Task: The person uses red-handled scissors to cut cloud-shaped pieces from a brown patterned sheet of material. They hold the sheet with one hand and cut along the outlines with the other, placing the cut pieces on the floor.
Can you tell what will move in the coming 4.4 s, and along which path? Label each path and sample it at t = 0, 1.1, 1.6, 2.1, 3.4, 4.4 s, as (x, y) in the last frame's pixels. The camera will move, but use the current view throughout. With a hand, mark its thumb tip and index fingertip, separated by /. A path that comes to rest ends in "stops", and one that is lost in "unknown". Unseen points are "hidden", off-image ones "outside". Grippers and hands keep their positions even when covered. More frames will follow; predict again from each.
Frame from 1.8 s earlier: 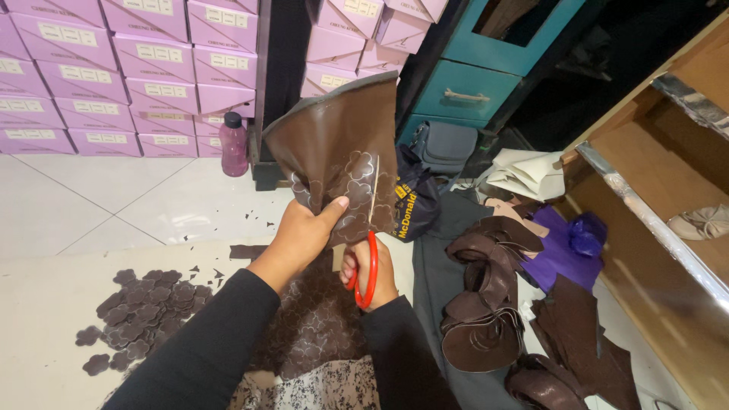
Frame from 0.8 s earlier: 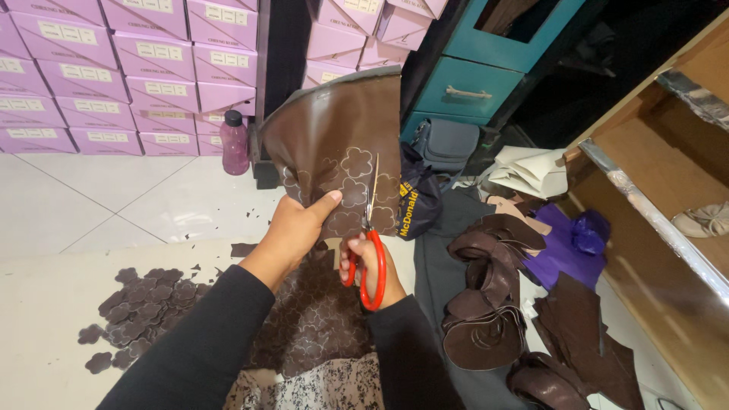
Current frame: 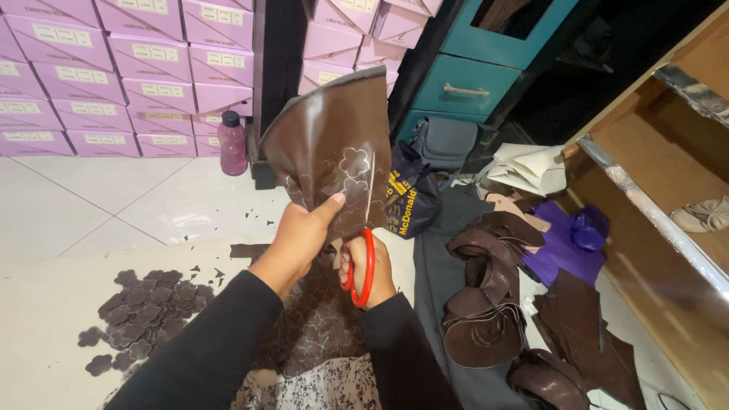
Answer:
red-handled scissors: (367, 233) (373, 235) (376, 236) (381, 237) (373, 227) (380, 228)
brown sheet with flower outlines: (339, 157) (347, 163) (349, 170) (357, 180) (341, 184) (304, 163)
left hand: (340, 198)/(340, 205) (350, 203)/(351, 201) (353, 212)/(352, 225) (357, 220)/(357, 230) (331, 223)/(321, 232) (301, 205)/(301, 214)
right hand: (350, 237)/(349, 253) (361, 227)/(351, 243) (368, 223)/(352, 228) (382, 222)/(360, 224) (366, 221)/(362, 236) (363, 222)/(358, 234)

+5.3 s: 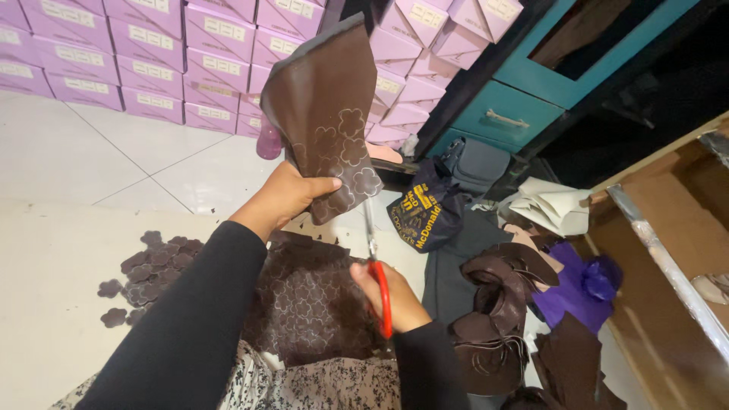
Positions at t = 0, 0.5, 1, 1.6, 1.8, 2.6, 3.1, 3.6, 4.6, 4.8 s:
red-handled scissors: (375, 262) (366, 259) (403, 247) (385, 255) (376, 261) (459, 229) (464, 241) (413, 247) (367, 255) (367, 253)
brown sheet with flower outlines: (329, 131) (341, 141) (373, 148) (324, 182) (329, 176) (388, 206) (383, 209) (319, 114) (395, 156) (396, 155)
left hand: (337, 183)/(339, 166) (339, 196)/(342, 187) (379, 196)/(385, 195) (302, 159)/(319, 167) (311, 165)/(322, 174) (299, 161)/(365, 170) (347, 218)/(350, 217) (300, 149)/(302, 186) (351, 176)/(353, 188) (352, 174)/(353, 182)
right hand: (356, 266)/(362, 284) (358, 262)/(363, 285) (383, 238)/(375, 245) (390, 243)/(372, 279) (381, 256)/(359, 284) (421, 233)/(424, 222) (427, 250)/(430, 219) (397, 249)/(392, 262) (357, 261)/(354, 276) (359, 258)/(355, 275)

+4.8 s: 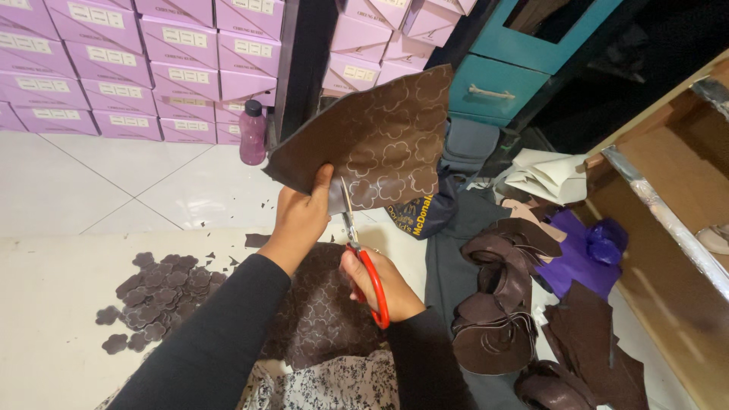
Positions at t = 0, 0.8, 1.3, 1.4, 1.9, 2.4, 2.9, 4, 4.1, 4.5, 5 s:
red-handled scissors: (357, 248) (355, 249) (354, 245) (352, 244) (354, 244) (354, 244) (336, 248) (350, 244) (356, 243) (364, 235) (360, 243)
brown sheet with flower outlines: (372, 142) (367, 139) (359, 131) (375, 144) (380, 159) (361, 147) (305, 182) (345, 161) (344, 161) (352, 166) (333, 166)
left hand: (328, 168)/(333, 177) (324, 164)/(328, 179) (318, 163)/(324, 180) (328, 163)/(331, 160) (329, 173)/(334, 192) (328, 173)/(325, 215) (295, 164)/(302, 165) (325, 168)/(334, 175) (334, 173)/(344, 178) (345, 182)/(352, 189) (329, 182)/(336, 178)
right hand: (348, 254)/(348, 273) (348, 254)/(351, 277) (346, 247)/(353, 280) (345, 244)/(347, 275) (347, 241)/(342, 272) (347, 240)/(347, 274) (326, 250)/(338, 280) (346, 236)/(333, 268) (354, 234)/(338, 265) (367, 229)/(349, 259) (347, 242)/(349, 266)

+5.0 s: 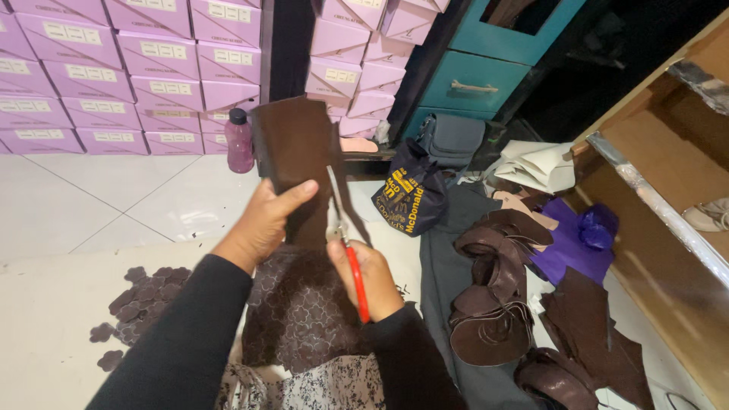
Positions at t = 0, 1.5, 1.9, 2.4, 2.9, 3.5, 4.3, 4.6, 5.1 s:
brown sheet with flower outlines: (313, 169) (338, 191) (327, 190) (330, 194) (324, 190) (322, 190) (328, 208) (308, 210) (331, 204)
left hand: (310, 185)/(318, 180) (316, 203)/(320, 207) (307, 198)/(315, 201) (315, 206)/(320, 212) (309, 192)/(315, 191) (310, 197)/(316, 196) (327, 212)/(341, 214) (313, 188)/(316, 174) (317, 195)/(324, 189)

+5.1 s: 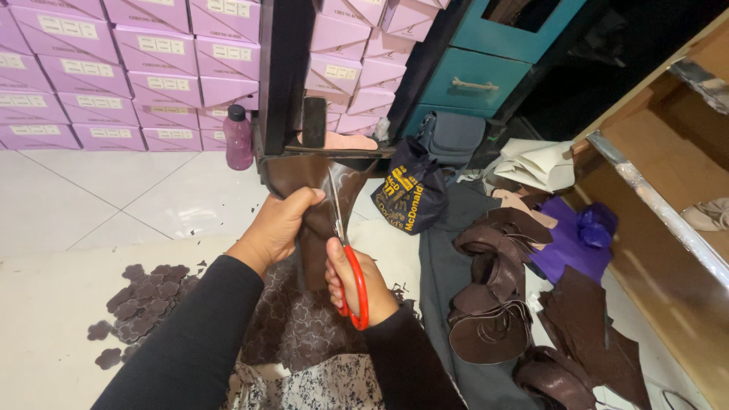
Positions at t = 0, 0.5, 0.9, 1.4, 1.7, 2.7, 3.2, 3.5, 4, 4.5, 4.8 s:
red-handled scissors: (344, 246) (341, 245) (347, 241) (351, 238) (351, 236) (372, 242) (427, 223) (415, 217) (411, 227) (418, 237) (440, 246)
brown sheet with flower outlines: (330, 203) (332, 200) (344, 198) (366, 209) (374, 213) (377, 233) (333, 233) (354, 232) (366, 258) (368, 262) (388, 266)
plain brown leather strip: hidden hidden hidden hidden hidden hidden (286, 241) (288, 225) (206, 245) (199, 283) (189, 283)
left hand: (316, 194)/(324, 188) (309, 183)/(314, 175) (319, 192)/(326, 186) (333, 204)/(338, 196) (334, 208)/(340, 207) (356, 236)/(360, 227) (302, 207)/(309, 198) (298, 191)/(300, 185) (207, 214)/(195, 221) (189, 234)/(169, 241) (214, 289)/(184, 306)
right hand: (336, 241)/(334, 275) (334, 239)/(334, 274) (339, 236)/(338, 270) (344, 231)/(341, 266) (350, 226)/(342, 264) (401, 236)/(373, 280) (404, 217)/(404, 218) (384, 225)/(394, 219) (384, 239)/(393, 235) (392, 249)/(404, 252) (412, 262)/(416, 259)

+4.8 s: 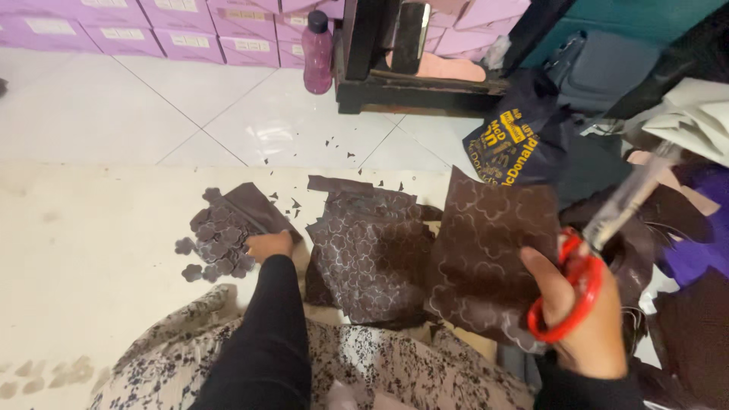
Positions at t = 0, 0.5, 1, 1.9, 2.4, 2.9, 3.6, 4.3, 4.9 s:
red-handled scissors: (587, 248) (677, 267) (704, 296) (592, 223) (555, 168) (521, 179) (451, 195) (430, 201) (424, 200)
brown sheet with flower outlines: (496, 256) (563, 240) (587, 253) (496, 192) (429, 217) (440, 186) (377, 211) (370, 195) (365, 192)
plain brown leather strip: (261, 214) (259, 218) (299, 218) hidden hidden hidden hidden hidden hidden
left hand: (284, 224)/(255, 236) (272, 235)/(252, 245) (293, 212)/(294, 210) (470, 192)/(482, 176) (406, 208)/(416, 206) (396, 158)/(368, 178) (403, 158)/(402, 152) (397, 144)/(395, 141) (392, 147)/(386, 139)
right hand: (534, 260)/(541, 256) (617, 252)/(626, 238) (648, 265)/(649, 249) (541, 223)/(546, 195) (500, 171)/(501, 173) (476, 172)/(487, 189) (424, 204)/(424, 211) (399, 216)/(401, 218) (399, 203)/(395, 214)

